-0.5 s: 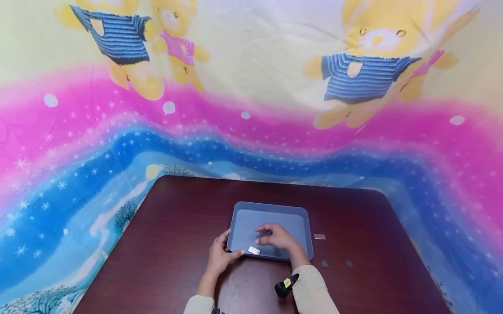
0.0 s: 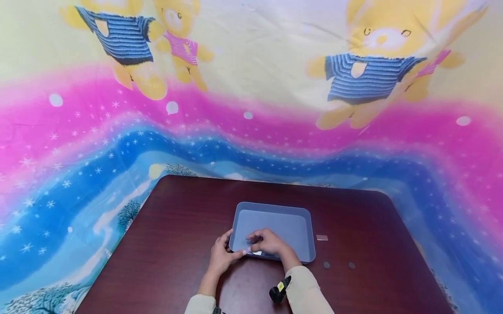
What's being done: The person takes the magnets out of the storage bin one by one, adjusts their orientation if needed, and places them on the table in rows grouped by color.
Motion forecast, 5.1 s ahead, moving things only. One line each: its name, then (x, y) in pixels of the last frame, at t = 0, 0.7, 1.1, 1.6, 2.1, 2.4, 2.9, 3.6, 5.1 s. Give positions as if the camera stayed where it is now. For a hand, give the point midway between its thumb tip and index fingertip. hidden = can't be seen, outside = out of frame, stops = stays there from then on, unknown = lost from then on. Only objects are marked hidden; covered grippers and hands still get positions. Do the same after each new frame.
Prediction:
small shiny rectangular magnet: (256, 252) (254, 252) (253, 243) (256, 240) (255, 240) (255, 239) (251, 241) (257, 240) (284, 236)
right hand: (250, 246) (258, 250) (256, 243) (258, 241) (257, 242) (257, 241) (253, 242) (257, 241) (283, 239)

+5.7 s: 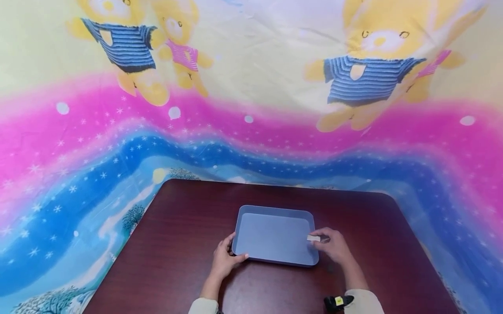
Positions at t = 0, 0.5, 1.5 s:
small shiny rectangular magnet: (314, 238) (340, 238) (355, 243)
right hand: (314, 240) (341, 239) (357, 248)

